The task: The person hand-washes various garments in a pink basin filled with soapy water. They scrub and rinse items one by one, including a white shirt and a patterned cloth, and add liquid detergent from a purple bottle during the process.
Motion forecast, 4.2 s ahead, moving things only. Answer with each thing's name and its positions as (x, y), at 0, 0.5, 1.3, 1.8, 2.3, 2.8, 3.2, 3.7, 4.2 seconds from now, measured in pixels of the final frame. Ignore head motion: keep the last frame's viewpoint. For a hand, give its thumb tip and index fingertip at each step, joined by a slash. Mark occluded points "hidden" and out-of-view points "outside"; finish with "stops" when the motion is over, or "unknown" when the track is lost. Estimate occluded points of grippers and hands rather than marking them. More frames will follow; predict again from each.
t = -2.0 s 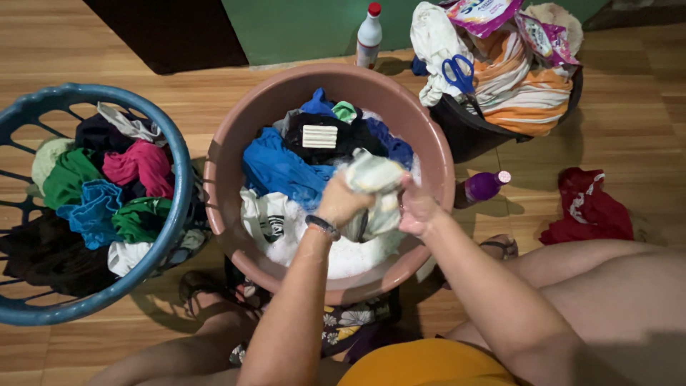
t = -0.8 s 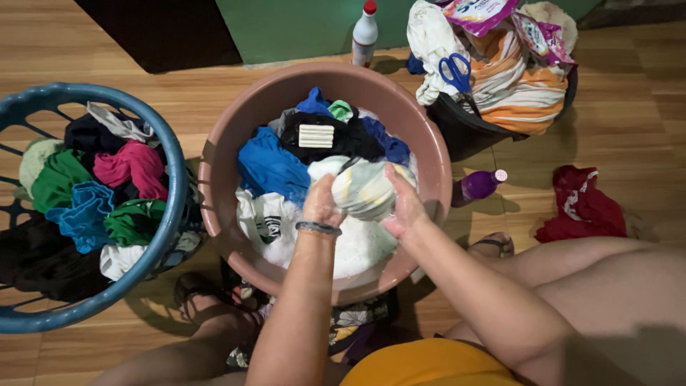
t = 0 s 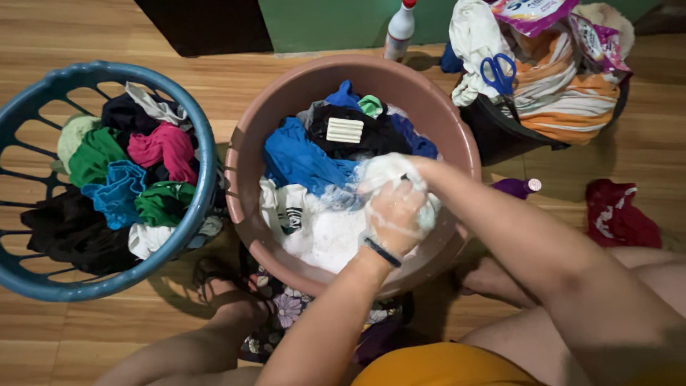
grey and white patterned cloth: (394, 180) (370, 226) (380, 199) (112, 114) (115, 121) stops
white underwear with pink dots: hidden hidden hidden hidden hidden hidden (346, 210) (358, 196) (387, 189)
left hand: (428, 206)/(424, 200) (423, 246)/(424, 233) (357, 177)/(369, 179) (145, 161)/(137, 151) (346, 222)/(342, 221) (345, 249)/(340, 248) (349, 223)/(358, 216) (353, 184)/(362, 179) (356, 179)/(364, 183)
right hand: (371, 189)/(370, 188) (364, 225)/(365, 219) (382, 179)/(375, 191) (375, 197)/(374, 207) (386, 232)/(388, 227) (364, 265)/(366, 255) (342, 210)/(325, 200) (350, 196)/(353, 182) (393, 175)/(398, 171)

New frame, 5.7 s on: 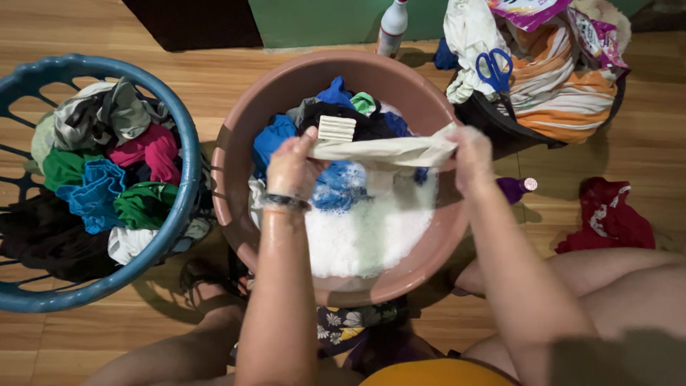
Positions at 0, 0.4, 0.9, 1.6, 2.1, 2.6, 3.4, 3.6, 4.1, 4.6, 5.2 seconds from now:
white underwear with pink dots: (384, 151) (351, 161) (352, 180) (355, 182) (357, 179) (355, 184) (376, 189) (369, 191) (354, 184) (368, 171) (354, 165)
left hand: (308, 130)/(312, 143) (266, 154)/(306, 153) (323, 201)/(330, 202) (334, 205)/(337, 203) (344, 193)/(344, 194) (289, 193)/(291, 187) (334, 189)/(349, 180) (330, 159)/(355, 159) (310, 148)/(368, 154) (320, 163)/(351, 168) (282, 153)/(339, 152)
right hand: (451, 134)/(444, 133) (400, 160)/(392, 163) (342, 212)/(345, 210) (344, 207)/(346, 203) (366, 193)/(361, 198) (414, 168)/(397, 163) (421, 151)/(402, 153) (412, 186)/(404, 190) (393, 153)/(366, 167) (477, 120)/(402, 122) (448, 124)/(404, 131)

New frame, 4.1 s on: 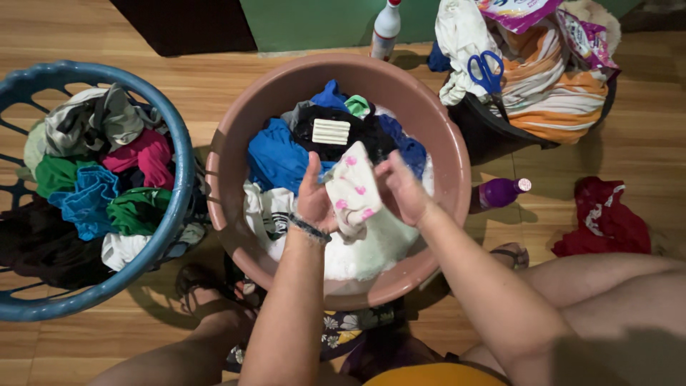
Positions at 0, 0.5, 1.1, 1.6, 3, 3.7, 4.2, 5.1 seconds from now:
white underwear with pink dots: (354, 190) (367, 177) (353, 171) (366, 175) (330, 183) (336, 178) stops
purple detergent bottle: (499, 192) (499, 192) (499, 192) (499, 192) (499, 192) (499, 192) (502, 197) (515, 176)
left hand: (309, 155)/(367, 160) (319, 169)/(351, 174) (281, 160)/(338, 157) (355, 184)/(358, 186) (268, 180)/(293, 176) (280, 191)/(292, 185) (294, 182)/(321, 171) (297, 192)/(306, 194)
right hand: (392, 158)/(365, 172) (475, 124)/(401, 127) (447, 129)/(403, 136) (441, 129)/(380, 137) (413, 162)/(419, 153) (499, 193)/(506, 193) (476, 208)/(508, 213) (495, 184)/(540, 184)

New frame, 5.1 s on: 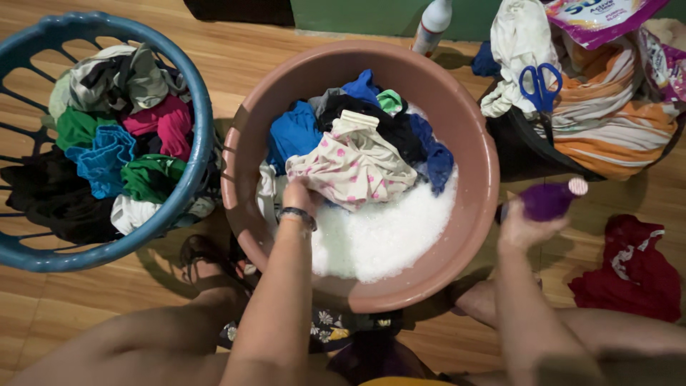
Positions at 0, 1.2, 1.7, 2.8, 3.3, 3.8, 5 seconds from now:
white underwear with pink dots: (352, 167) (337, 174) (338, 175) (350, 173) stops
purple detergent bottle: (548, 200) (374, 177) (349, 172) (382, 166) (407, 156) (397, 158) (405, 156)
left hand: (307, 177)/(316, 180) (309, 174)/(319, 144) (299, 153)/(317, 139) (297, 155)/(320, 152) (329, 172)/(332, 171) (329, 166)/(334, 176) (305, 165)/(329, 155)
right hand: (518, 202)/(567, 209) (411, 187)/(401, 140) (398, 178)/(383, 132) (417, 178)/(408, 127) (432, 170)/(427, 117) (424, 172)/(417, 121) (428, 174)/(425, 123)

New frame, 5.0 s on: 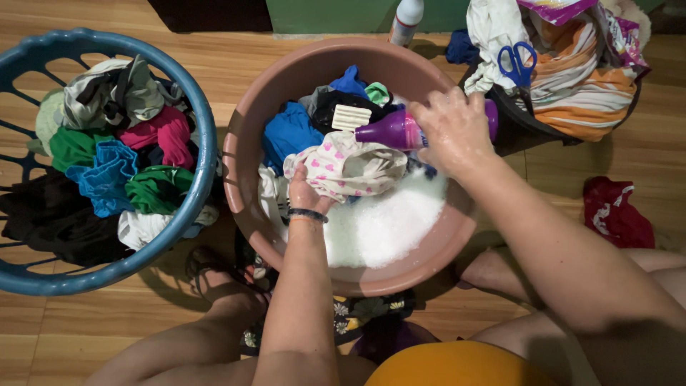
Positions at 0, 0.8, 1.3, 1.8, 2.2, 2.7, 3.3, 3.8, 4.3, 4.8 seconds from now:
white underwear with pink dots: (348, 167) (351, 162) (358, 173) (347, 181) (351, 184) (353, 180) (359, 177) (359, 166) (376, 169) (391, 164)
purple detergent bottle: (409, 129) (457, 138) (444, 149) (408, 153) (394, 149) (412, 148) (429, 160) (423, 167) (536, 169) (504, 187)
left hand: (301, 163)/(323, 152) (306, 154)/(329, 142) (336, 163)/(352, 163) (311, 180)/(317, 171) (326, 175)/(331, 171) (315, 172)/(326, 165) (330, 159)/(341, 155) (342, 135)/(362, 136) (350, 148)/(361, 142) (365, 158)/(376, 151)
right hand: (421, 155)/(414, 108) (458, 166)/(463, 123) (453, 174)/(447, 129) (424, 173)/(408, 132) (408, 170)/(394, 130) (427, 170)/(415, 126) (437, 183)/(430, 141) (427, 193)/(431, 146) (499, 170)/(544, 170) (482, 189)/(507, 188)

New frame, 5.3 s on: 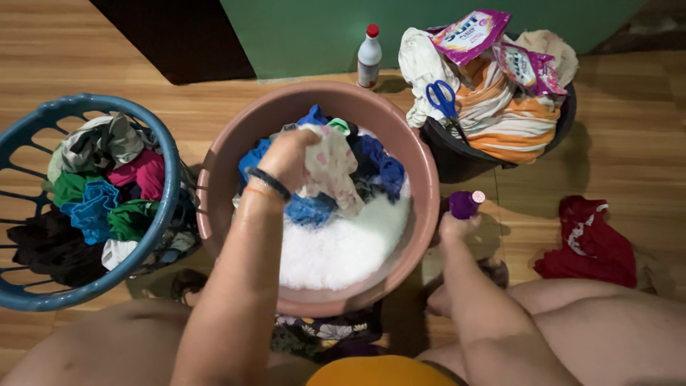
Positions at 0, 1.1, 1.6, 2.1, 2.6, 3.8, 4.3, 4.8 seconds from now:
white underwear with pink dots: (330, 166) (333, 166) (330, 161) (327, 161) (322, 171) (324, 181) (331, 188) (328, 186)
left hand: (315, 132)/(324, 136) (317, 158)/(326, 147) (311, 150)/(321, 131) (308, 150)/(315, 133) (303, 162)/(311, 147) (312, 174)/(322, 178) (320, 173)/(331, 180) (326, 164)/(336, 184)
right hand: (449, 211)/(470, 208) (562, 58)/(573, 26) (542, 92)/(549, 85) (556, 87)/(566, 74) (554, 27)/outside (313, 171)/(316, 169) (333, 167)/(335, 169) (334, 151)/(338, 169)

